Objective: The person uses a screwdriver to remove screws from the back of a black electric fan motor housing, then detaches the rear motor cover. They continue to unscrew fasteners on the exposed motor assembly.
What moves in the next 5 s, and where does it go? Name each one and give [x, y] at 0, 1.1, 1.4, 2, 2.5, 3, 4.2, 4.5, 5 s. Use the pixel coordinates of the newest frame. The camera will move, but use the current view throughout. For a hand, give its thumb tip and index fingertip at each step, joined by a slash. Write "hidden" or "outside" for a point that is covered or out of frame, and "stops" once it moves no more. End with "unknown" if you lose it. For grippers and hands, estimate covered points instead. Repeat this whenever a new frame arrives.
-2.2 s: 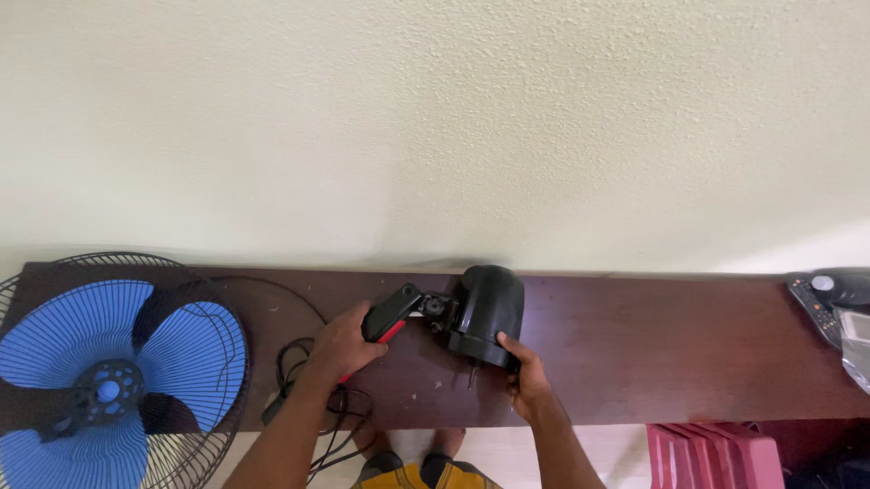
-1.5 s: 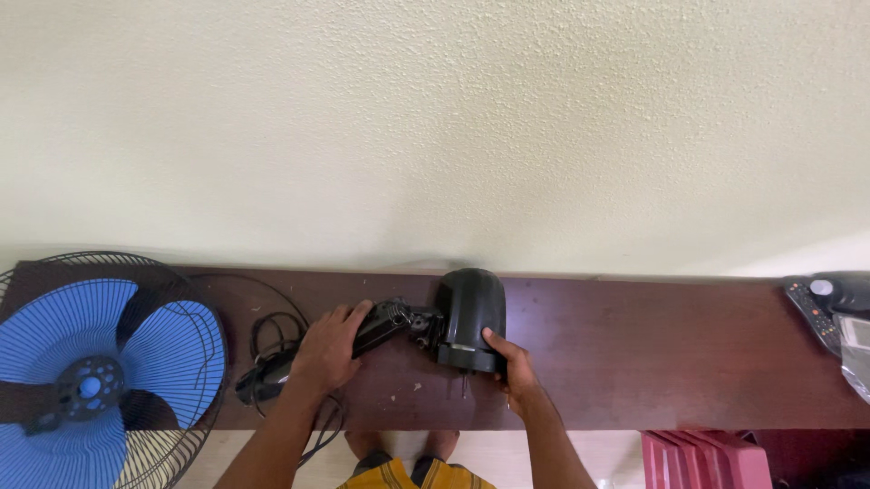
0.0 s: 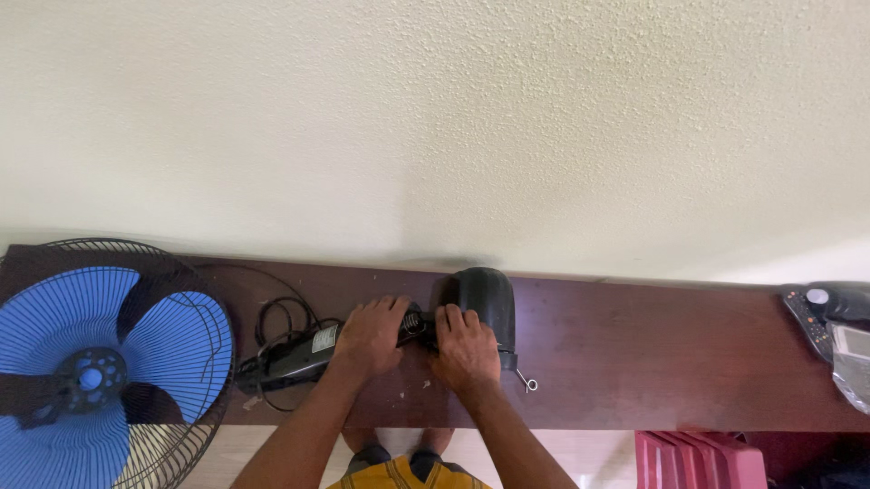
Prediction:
left hand: [398, 354]/[402, 300] [428, 355]/[419, 297] [429, 355]/[428, 303] [414, 360]/[418, 322] [417, 359]/[415, 322] [413, 360]/[407, 319] [415, 360]/[414, 320] [417, 360]/[417, 318] [411, 355]/[419, 317]
right hand: [436, 359]/[442, 308] [442, 353]/[462, 301] [444, 349]/[465, 304] [439, 358]/[458, 304] [441, 357]/[454, 304] [439, 351]/[441, 318] [448, 355]/[443, 328] [443, 354]/[444, 331] [435, 366]/[440, 297]

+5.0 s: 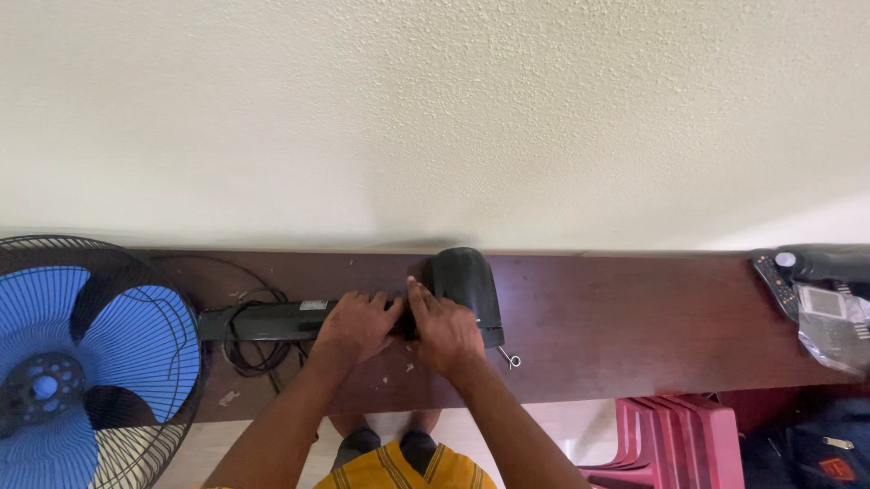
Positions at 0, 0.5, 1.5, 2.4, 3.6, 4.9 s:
black fan motor housing with red control column: [374, 316] [376, 317] [371, 296] [370, 290] [372, 298] [373, 299]
left hand: [390, 338]/[396, 299] [391, 337]/[396, 303] [376, 320]/[390, 291] [446, 339]/[437, 250] [449, 358]/[437, 259] [444, 359]/[428, 268]
right hand: [413, 346]/[415, 278] [460, 364]/[506, 281] [476, 284]/[492, 302] [482, 261]/[476, 299] [501, 283]/[503, 298] [503, 280]/[508, 290]

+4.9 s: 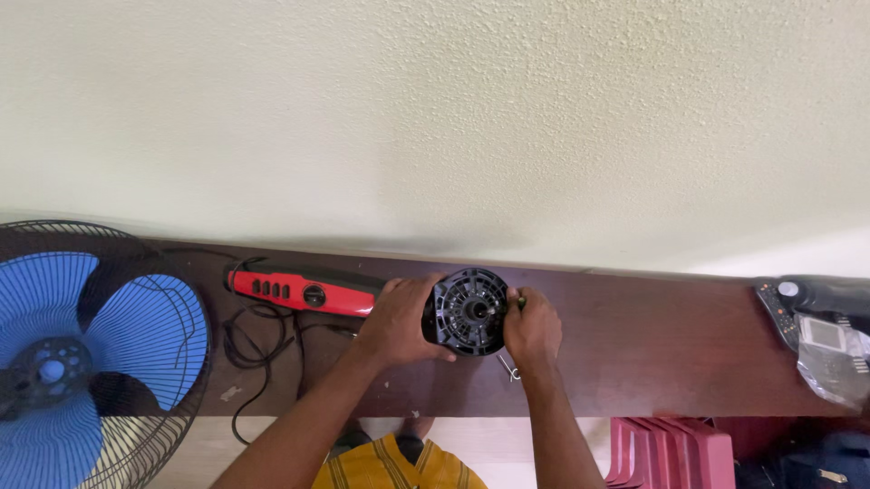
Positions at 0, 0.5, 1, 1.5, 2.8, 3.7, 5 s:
left hand: [451, 365]/[440, 273] [460, 350]/[453, 272] [461, 347]/[456, 266] [464, 348]/[453, 265] [476, 355]/[469, 257] [464, 368]/[470, 275] [459, 367]/[464, 271]
right hand: [513, 289]/[516, 299] [525, 282]/[525, 296] [524, 277]/[523, 290] [522, 279]/[525, 292] [508, 282]/[495, 286] [479, 286]/[490, 311] [493, 289]/[498, 307]

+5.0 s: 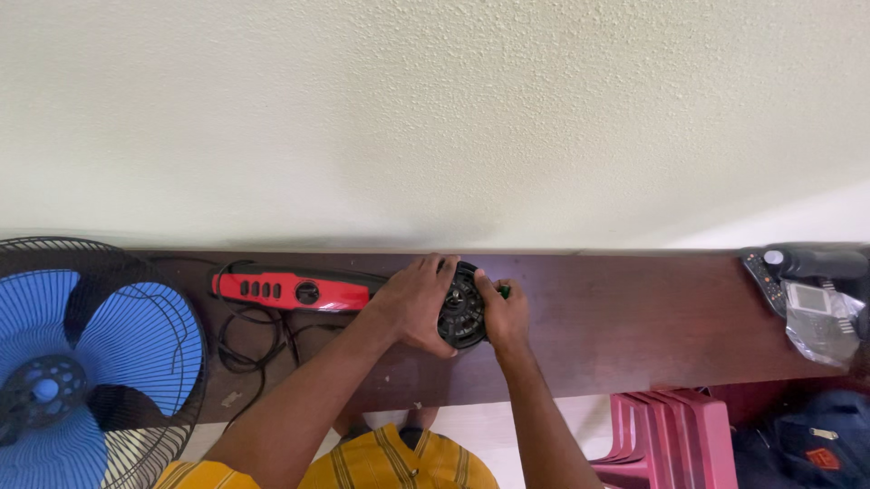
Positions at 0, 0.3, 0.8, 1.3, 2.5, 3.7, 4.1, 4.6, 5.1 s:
green and black screwdriver: [503, 291] [508, 300] [502, 300] [506, 304] hidden hidden hidden [517, 310] [516, 310]
left hand: [449, 352]/[448, 258] [450, 359]/[446, 264] [451, 372]/[432, 256] [416, 299]/[414, 284] [441, 304]/[444, 295] [437, 290]/[439, 292] [445, 302]/[441, 294] [442, 307]/[442, 297] [436, 305]/[436, 291]
right hand: [479, 274]/[485, 292] [490, 285]/[485, 298] [486, 282]/[482, 296] [494, 290]/[488, 302] [523, 298]/[508, 316] [524, 295]/[518, 311] [516, 294]/[509, 305] [502, 294]/[507, 307] [503, 291]/[510, 307]

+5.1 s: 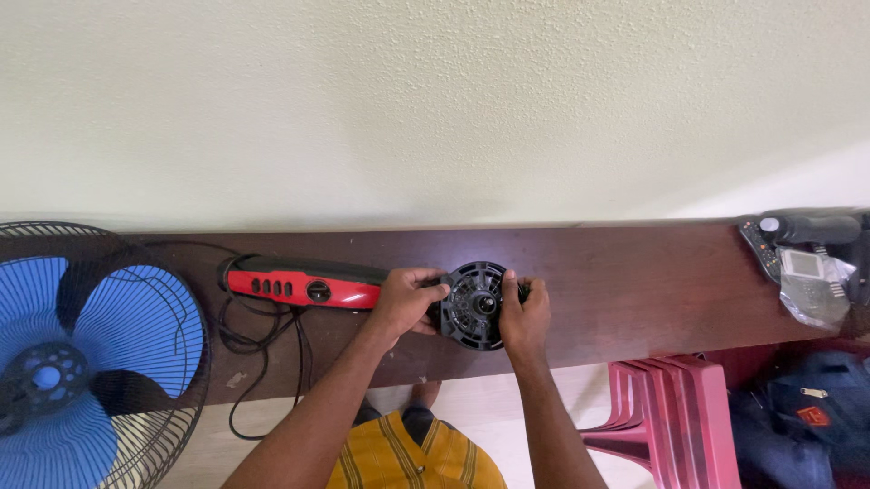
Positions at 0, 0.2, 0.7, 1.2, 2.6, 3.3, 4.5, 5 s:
left hand: [445, 288]/[443, 274] [446, 287]/[444, 274] [446, 280]/[446, 269] [449, 286]/[446, 274] [445, 283]/[429, 289] [448, 266]/[434, 277] [451, 262]/[435, 266] [444, 263]/[433, 276]
right hand: [510, 272]/[516, 287] [515, 271]/[513, 289] [525, 269]/[517, 288] [518, 270]/[515, 288] [512, 267]/[512, 282] [510, 261]/[509, 275] stops

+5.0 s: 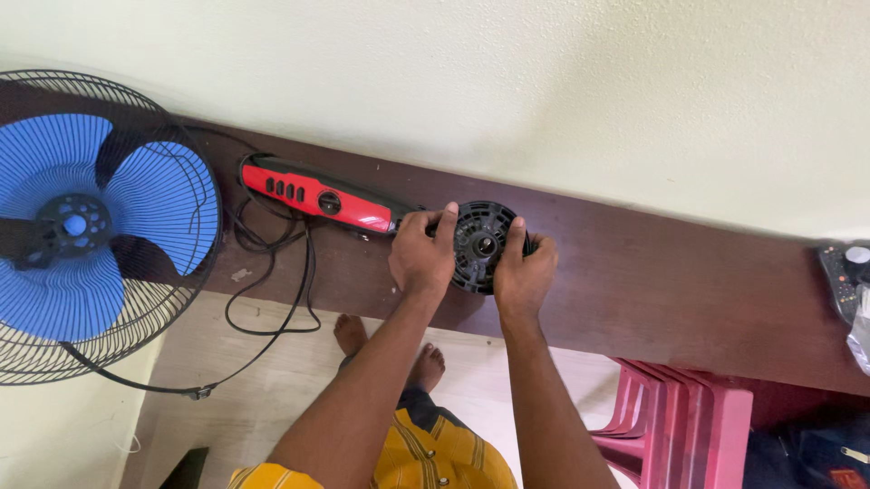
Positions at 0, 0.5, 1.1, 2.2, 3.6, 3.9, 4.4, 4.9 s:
green and black screwdriver: [529, 246] [531, 246] [492, 252] [514, 247] [517, 258] [517, 258] hidden hidden
left hand: [453, 209]/[442, 223] [457, 206]/[445, 220] [456, 209]/[442, 223] [456, 208]/[439, 220] [463, 162]/[460, 204] [455, 171]/[453, 197] [495, 218]/[473, 211] [500, 221]/[477, 215]
right hand: [518, 221]/[526, 241] [519, 219]/[526, 241] [484, 231]/[491, 231] [481, 234]/[526, 230] [483, 238]/[526, 230] [475, 241]/[523, 233] [537, 238]/[526, 264] [550, 229]/[519, 262]

